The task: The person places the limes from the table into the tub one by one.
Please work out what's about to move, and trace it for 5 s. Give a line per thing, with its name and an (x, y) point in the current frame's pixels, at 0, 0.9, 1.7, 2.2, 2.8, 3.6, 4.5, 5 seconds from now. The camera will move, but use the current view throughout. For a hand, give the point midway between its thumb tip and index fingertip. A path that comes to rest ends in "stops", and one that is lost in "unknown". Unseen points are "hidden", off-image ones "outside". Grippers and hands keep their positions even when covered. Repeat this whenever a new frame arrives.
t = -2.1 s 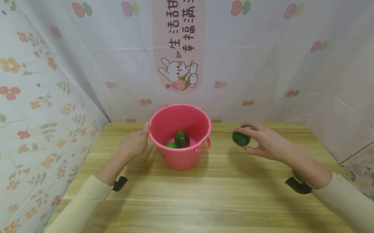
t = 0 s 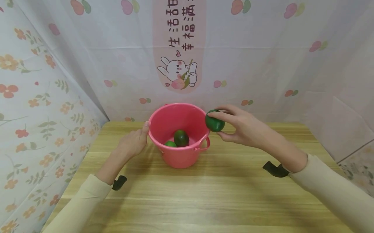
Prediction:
small dark green lime: (215, 121) (199, 120) hidden hidden hidden hidden hidden hidden
right hand: (216, 127) (200, 124) (219, 124) (229, 126) (236, 129) (244, 132) (251, 137) (256, 140)

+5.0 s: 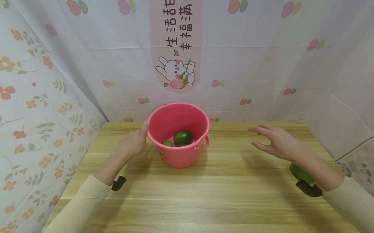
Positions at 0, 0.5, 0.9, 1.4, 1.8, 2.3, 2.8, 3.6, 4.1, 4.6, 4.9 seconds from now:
large oval green lime: (302, 173) (302, 173) (302, 173) (302, 173) (302, 173) (302, 173) (304, 170) (300, 166) (293, 160) (287, 157) (284, 155)
right hand: (254, 139) (260, 142) (265, 145) (275, 149) (284, 154) (291, 162) (300, 170) (298, 167) (290, 161) (284, 157) (281, 156)

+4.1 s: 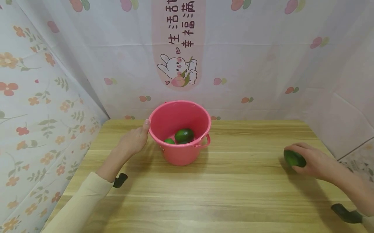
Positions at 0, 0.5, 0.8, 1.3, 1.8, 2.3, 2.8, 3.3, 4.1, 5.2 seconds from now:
large oval green lime: (295, 159) (289, 155) (286, 153) (279, 151) (274, 146) (264, 143) (258, 141) (252, 138) (238, 131) (222, 124)
right hand: (291, 160) (286, 156) (283, 155) (278, 153) (273, 148) (263, 145) (258, 144) (252, 140) (238, 133) (222, 127)

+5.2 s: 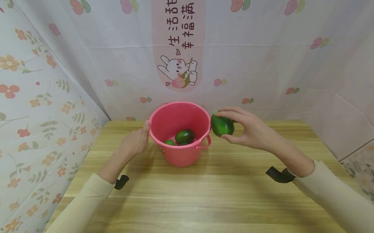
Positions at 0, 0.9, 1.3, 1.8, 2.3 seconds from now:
large oval green lime: (222, 125) (204, 119) (198, 117) (192, 118) (193, 136)
right hand: (222, 128) (203, 121) (196, 120) (190, 121) (192, 121)

